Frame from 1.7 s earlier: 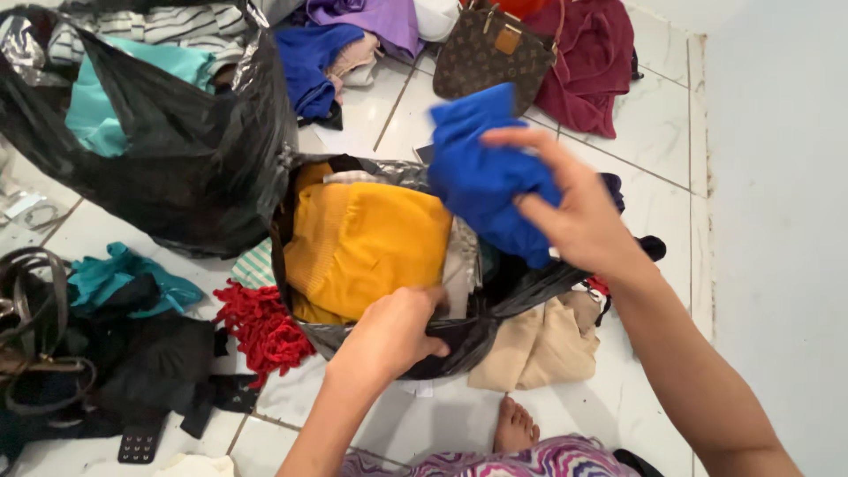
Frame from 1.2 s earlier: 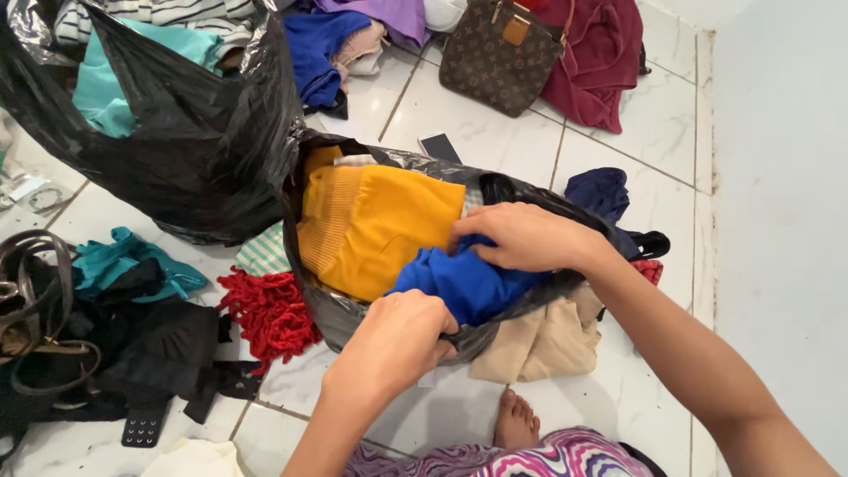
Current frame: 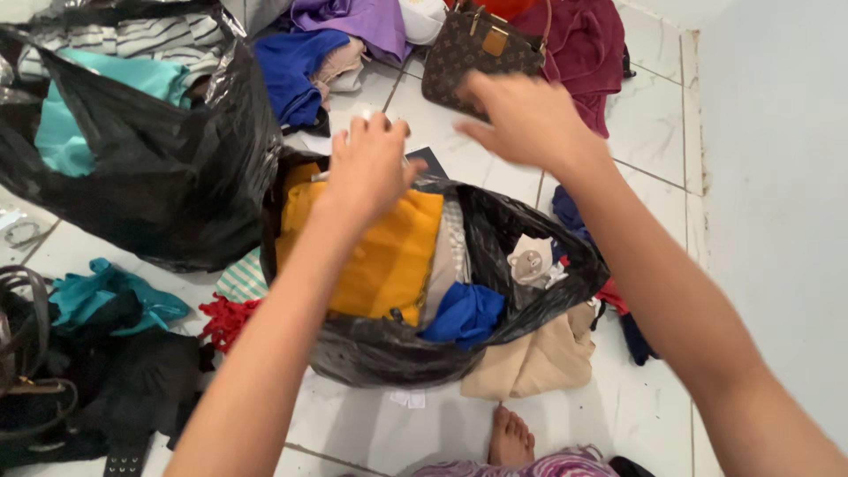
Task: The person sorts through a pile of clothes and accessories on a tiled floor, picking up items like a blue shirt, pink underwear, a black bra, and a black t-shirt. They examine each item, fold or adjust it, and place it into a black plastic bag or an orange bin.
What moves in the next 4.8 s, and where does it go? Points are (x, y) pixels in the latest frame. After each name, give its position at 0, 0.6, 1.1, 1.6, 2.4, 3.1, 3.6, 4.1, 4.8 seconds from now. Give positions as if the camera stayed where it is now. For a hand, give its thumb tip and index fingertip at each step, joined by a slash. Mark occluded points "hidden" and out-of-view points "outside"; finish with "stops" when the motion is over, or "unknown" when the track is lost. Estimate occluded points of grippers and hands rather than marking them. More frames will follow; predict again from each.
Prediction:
pink bra: (341, 64) (341, 64) (355, 66) (388, 47) (468, 33) outside outside (175, 409) (64, 366)
left hand: (420, 170)/(401, 134) (380, 74)/(374, 59) (368, 88)/(369, 65) (392, 55)/(390, 47) outside unknown
right hand: (460, 130)/(473, 99) (474, 164)/(501, 132) (468, 159)/(496, 148) (464, 160)/(493, 147) (468, 83)/(496, 32) unknown

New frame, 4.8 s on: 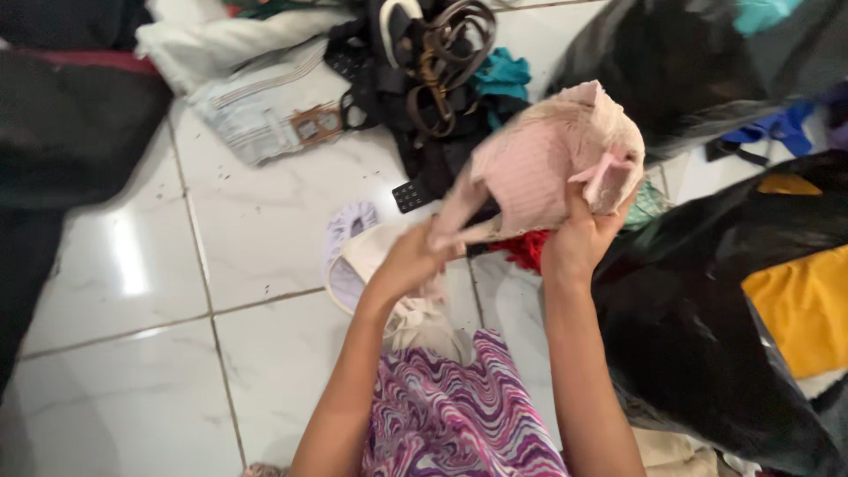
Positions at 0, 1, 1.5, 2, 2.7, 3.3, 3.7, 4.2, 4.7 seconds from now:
pink bra: (554, 162) (221, 262) stops
cream white bra: (384, 265) (427, 260) (492, 192) (477, 188) (378, 240) (250, 267) (297, 276) stops
light denim shorts: (258, 86) (258, 86) (258, 86) (258, 86) (258, 86) (258, 86) (258, 86) (290, 27) (321, 106)
left hand: (464, 254)/(453, 228) (250, 265)/(183, 268) (457, 305)/(458, 254) (401, 239)/(394, 195) (388, 257)/(363, 206) (231, 283)/(190, 251) (328, 154)/(327, 107) (268, 48)/(273, 32) (324, 136)/(323, 109)
right hand: (571, 172)/(617, 141) (431, 263)/(436, 231) (526, 219)/(497, 186) (545, 206)/(509, 182) (430, 235)/(402, 233) (421, 225)/(427, 197) (416, 213)/(416, 191) (435, 207)/(425, 193) (423, 204)/(414, 190)

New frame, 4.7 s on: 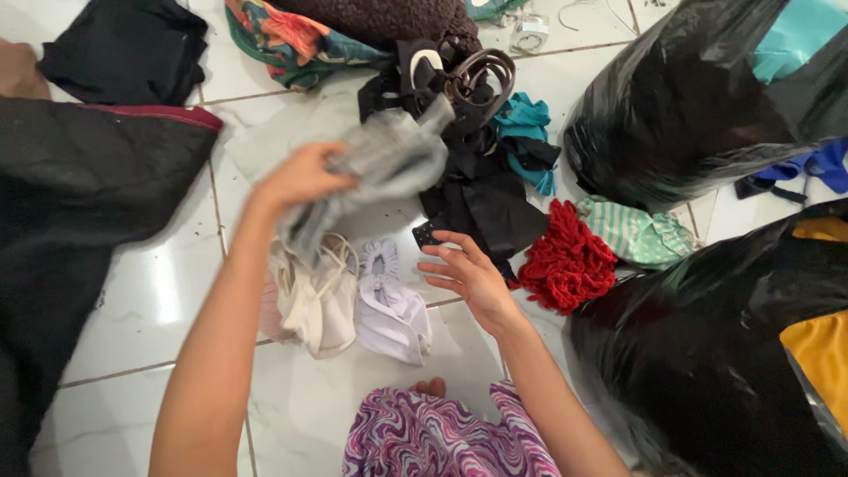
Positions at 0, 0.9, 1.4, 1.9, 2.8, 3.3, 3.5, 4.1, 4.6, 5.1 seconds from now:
light denim shorts: (364, 166) (297, 106) (363, 203) stops
black padded bra: (488, 209) (488, 209) (488, 209) (508, 236) (559, 289) (635, 316) (640, 293) (721, 352) (785, 398) (812, 457)
left hand: (353, 184)/(353, 159) outside (377, 270)/(389, 225) (479, 301)/(460, 261) (457, 284)/(457, 245) (437, 326)/(448, 287) (438, 280)/(439, 273) (393, 240)/(453, 240) (447, 273)/(460, 243) (447, 329)/(466, 306)
right hand: (445, 250)/(436, 235) (454, 245)/(442, 237) (447, 256)/(437, 248) (506, 254)/(532, 251) (498, 312)/(489, 276) (565, 271)/(539, 241) (594, 285)/(563, 237) (540, 266)/(524, 237) (529, 266)/(539, 235) (545, 303)/(523, 264)

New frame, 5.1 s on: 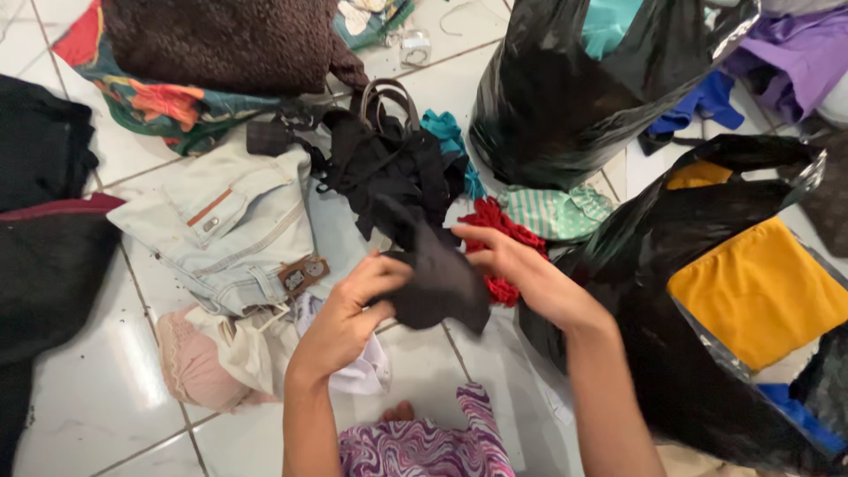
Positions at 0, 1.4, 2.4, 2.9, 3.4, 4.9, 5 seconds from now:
black padded bra: (431, 281) (269, 384) (308, 371) (355, 380) (403, 359) (387, 316) (382, 320)
black bra with hook band: (391, 179) (381, 284) (408, 299) (462, 321) (467, 316) (448, 323) (448, 323)
left hand: (394, 313)/(408, 288) (274, 313)/(264, 337) (299, 319)/(285, 330) (372, 305)/(363, 302) (436, 300)/(430, 292) (370, 250)/(365, 234) (376, 247)/(373, 228)
right hand: (477, 269)/(458, 239) (415, 298)/(417, 250) (410, 338)/(393, 296) (473, 291)/(465, 280) (465, 293)/(456, 290) (459, 243)/(468, 219) (429, 268)/(417, 246)

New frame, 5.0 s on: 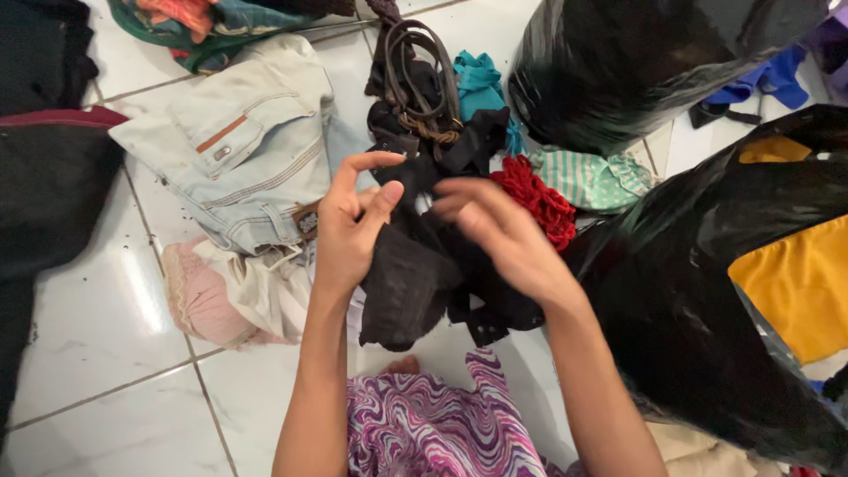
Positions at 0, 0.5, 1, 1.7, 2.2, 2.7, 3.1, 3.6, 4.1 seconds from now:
black padded bra: (404, 272) (383, 268) (410, 263) (424, 219) (443, 222) (462, 215) (510, 179) (469, 185) (454, 222)
left hand: (400, 186)/(396, 164) (373, 179)/(376, 186) (362, 224)/(362, 237) (393, 223)/(404, 190) (402, 241)/(433, 202) (383, 284)/(431, 194) (467, 295)/(481, 258) (463, 241)/(465, 215) (367, 263)/(337, 226)
right hand: (458, 217)/(443, 189) (391, 303)/(401, 248) (437, 219)/(417, 231) (440, 238)/(449, 213) (449, 249)/(464, 170) (478, 214)/(475, 195) (533, 182)/(537, 152) (510, 213)/(485, 190) (473, 230)/(477, 212)

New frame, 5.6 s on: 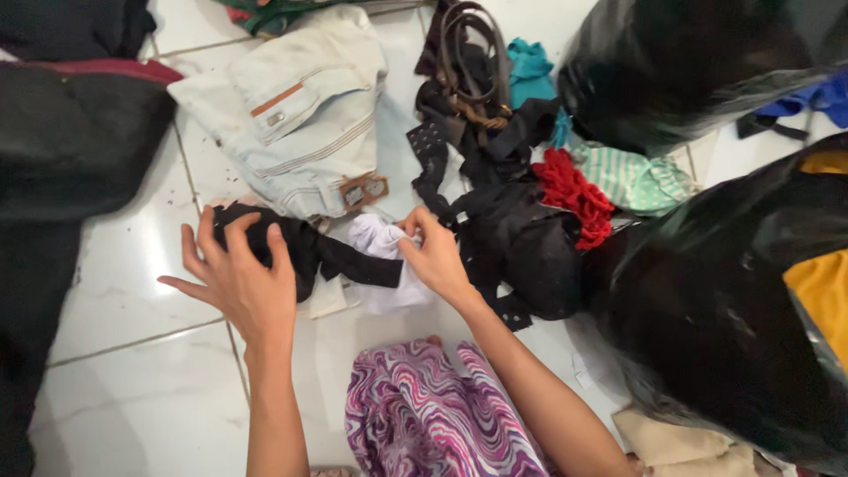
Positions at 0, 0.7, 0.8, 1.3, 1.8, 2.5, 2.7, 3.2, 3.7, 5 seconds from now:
black padded bra: (278, 249) (377, 273) stops
black bra with hook band: (523, 249) (523, 249) (496, 250) (517, 213) (535, 261) (472, 216) (440, 248) (423, 262) (414, 123) (330, 140)
pale lavender garment: (387, 258) (302, 253) (310, 267) stops
left hand: (275, 229)/(256, 220) (327, 230)/(296, 208) (382, 235)/(361, 208) (480, 221)/(433, 137) (476, 227)/(491, 200) (471, 215)/(484, 166) (437, 254)/(462, 202) (418, 259)/(439, 218) (414, 172)/(401, 151) (360, 186)/(340, 182)
right hand: (403, 240)/(413, 234) (442, 241)/(445, 202) (493, 264)/(517, 211) (572, 223)/(563, 178) (549, 265)/(543, 213) (514, 273)/(554, 183) (486, 295)/(535, 202) (476, 254)/(481, 222) (573, 180)/(598, 144) (467, 215)/(514, 158)

